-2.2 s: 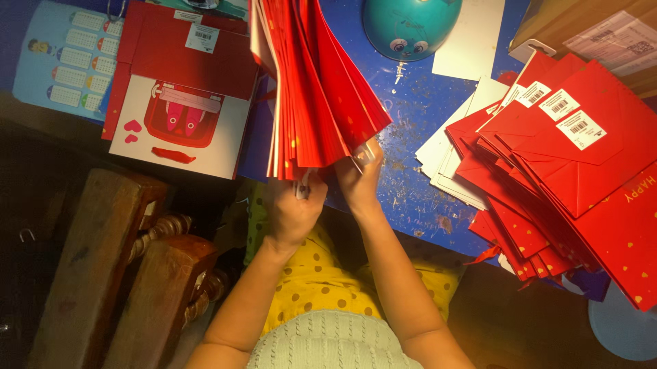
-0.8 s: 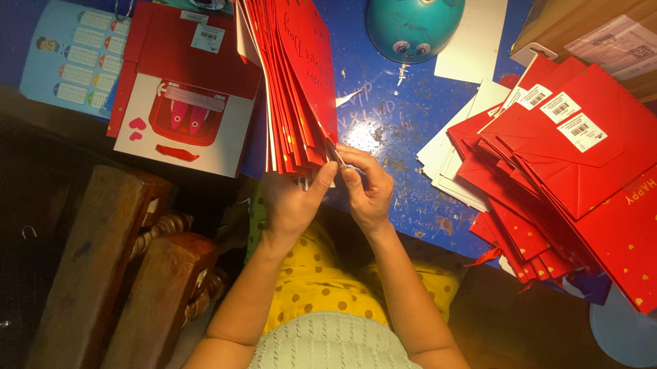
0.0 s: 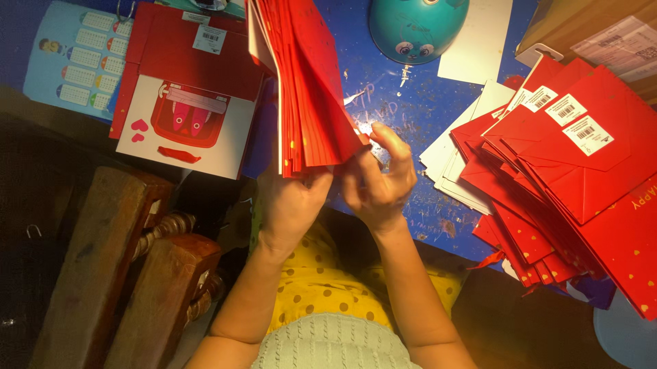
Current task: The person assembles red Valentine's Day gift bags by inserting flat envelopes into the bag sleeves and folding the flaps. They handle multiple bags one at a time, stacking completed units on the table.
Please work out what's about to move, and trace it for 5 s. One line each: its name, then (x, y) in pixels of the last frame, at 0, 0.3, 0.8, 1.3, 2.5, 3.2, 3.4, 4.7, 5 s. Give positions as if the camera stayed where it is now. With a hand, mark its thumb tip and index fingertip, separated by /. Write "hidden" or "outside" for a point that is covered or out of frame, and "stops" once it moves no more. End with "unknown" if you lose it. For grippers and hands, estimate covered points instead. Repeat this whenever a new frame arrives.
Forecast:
thick stack of red Valentine gift bags: (303, 90) (315, 89) (319, 81) (327, 67) (372, 131) (363, 147) (362, 150) (299, 65) (285, 59)
left hand: (327, 159)/(315, 147) (334, 161)/(309, 130) (338, 160)/(321, 135) (331, 141)/(327, 136) (399, 145)/(406, 79) (381, 148)/(403, 106) (389, 151)/(404, 126) (298, 59)/(280, 17) (201, 26)/(174, 0)
right hand: (356, 156)/(359, 139) (377, 143)/(375, 125) (343, 180)/(378, 143) (335, 195)/(345, 137) (449, 172)/(501, 108) (443, 151)/(471, 111) (420, 147)/(430, 124) (330, 59)/(345, 21) (257, 81)/(247, 59)

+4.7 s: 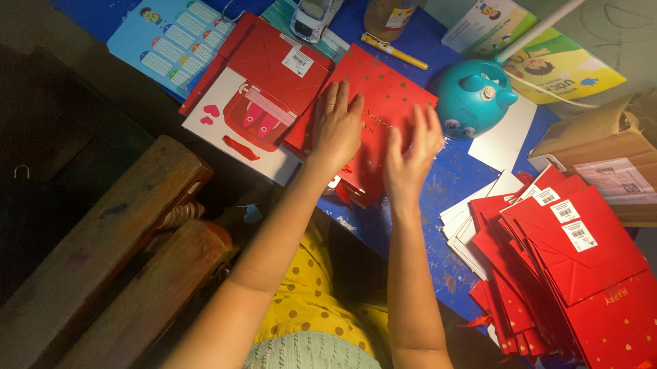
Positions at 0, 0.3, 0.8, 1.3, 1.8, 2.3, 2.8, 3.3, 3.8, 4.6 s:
thick stack of red Valentine gift bags: (368, 121) (364, 115) (364, 120) (364, 120) (364, 120) (340, 112) (381, 140) stops
thin bunch of gift bags with a typewriter-print bag: (262, 100) (262, 100) (262, 100) (263, 97) (268, 94) (250, 71) (315, 84) (459, 179) (446, 196) (440, 204)
left hand: (366, 116)/(365, 81) (302, 66)/(288, 40) (242, 69)/(205, 49) (247, 71)/(212, 38) (243, 66)/(219, 43) (219, 49)/(201, 34) (263, 33)/(236, 18) (476, 180)/(498, 172) (439, 200)/(449, 180) (413, 209)/(406, 139)
right hand: (395, 126)/(417, 103) (332, 123)/(330, 103) (282, 142)/(280, 112) (287, 179)/(296, 129) (345, 185)/(383, 144) (380, 143)/(393, 128) (390, 152)/(400, 129) (494, 222)/(552, 208) (497, 222)/(556, 214) (499, 235)/(536, 227)

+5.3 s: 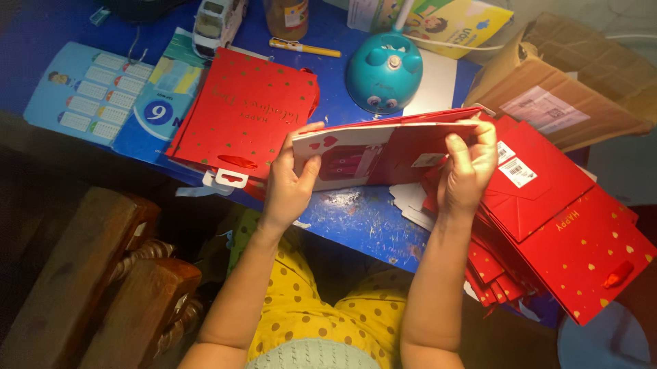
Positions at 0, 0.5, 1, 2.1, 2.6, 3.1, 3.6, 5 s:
thin bunch of gift bags with a typewriter-print bag: (385, 152) (385, 146) (390, 137) (407, 152) (388, 170) (378, 134) (244, 121) (244, 121)
left hand: (319, 155)/(320, 124) (323, 162)/(308, 133) (322, 164)/(302, 129) (333, 161)/(299, 120) (352, 162)/(330, 119) (307, 153)/(284, 131) (287, 158)/(289, 147) (470, 218)/(521, 202)
right hand: (450, 132)/(465, 121) (444, 136)/(459, 113) (435, 140)/(463, 109) (445, 167)/(459, 151) (430, 187)/(454, 151) (413, 175)/(409, 174) (274, 206)/(272, 185) (507, 293)/(592, 321)

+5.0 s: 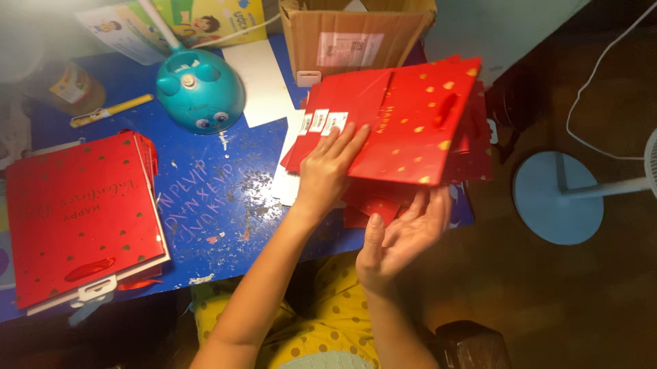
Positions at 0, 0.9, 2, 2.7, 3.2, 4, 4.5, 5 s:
bunch of red gift bags with gold hearts and barcodes: (390, 123) (176, 160) (140, 172) (133, 179) (145, 170) (162, 168) (144, 177) (188, 164)
left hand: (342, 161)/(365, 124) (209, 211)/(173, 190) (180, 242)/(143, 185) (120, 247)/(139, 169) (123, 152)/(146, 148) (152, 171)/(144, 171) (147, 257)/(120, 168) (172, 189)/(157, 181)
right hand: (374, 213)/(440, 195) (249, 163)/(319, 77) (180, 181)/(199, 104) (192, 172)/(197, 151) (189, 156)/(170, 127) (197, 154)/(184, 138) (174, 156)/(178, 124) (320, 100)/(306, 40)

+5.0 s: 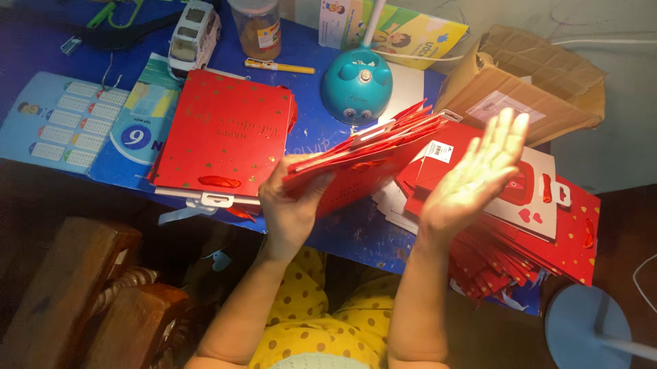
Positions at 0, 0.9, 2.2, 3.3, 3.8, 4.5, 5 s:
bunch of red gift bags with gold hearts and barcodes: (359, 162) (301, 110) (212, 137) stops
thick bunch of red gift bags with a typewriter-print bag: (508, 195) (508, 195) (508, 195) (515, 211) (523, 195) (402, 152) (399, 179)
left hand: (330, 173)/(321, 161) (237, 155)/(236, 146) (343, 202)/(355, 197) (468, 247)/(497, 209) (442, 201)/(472, 189) (339, 213)/(302, 183) (378, 236)/(319, 164)
right hand: (514, 172)/(514, 117) (342, 170)/(354, 147) (369, 169)/(362, 159) (448, 263)/(467, 261) (463, 258)/(483, 243) (420, 182)/(483, 149) (426, 230)/(451, 165)

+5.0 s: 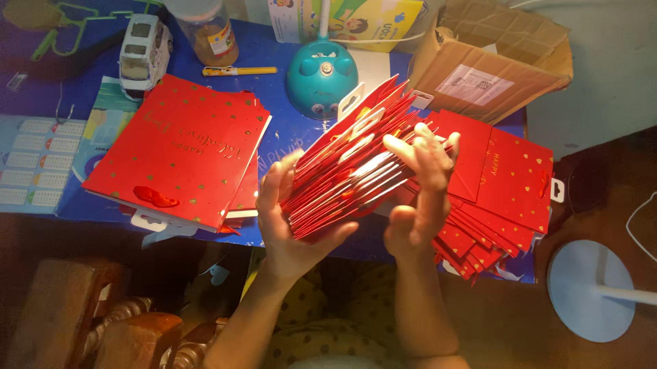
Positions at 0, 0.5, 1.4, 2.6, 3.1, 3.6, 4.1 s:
thick bunch of red gift bags with a typewriter-print bag: (354, 166) (362, 170) (360, 176) (361, 180) (364, 179) (363, 182) (359, 173)
left hand: (354, 226)/(281, 163) (365, 223)/(314, 180) (365, 226)/(326, 188) (374, 228)/(337, 202) (377, 224)/(341, 206) (378, 227)/(339, 203) (367, 217)/(332, 196)
right hand: (398, 212)/(415, 142) (426, 205)/(427, 136) (429, 182)/(411, 166) (395, 182)/(402, 193) (383, 205)/(373, 203) (365, 200)/(384, 211) (368, 188)/(385, 186)

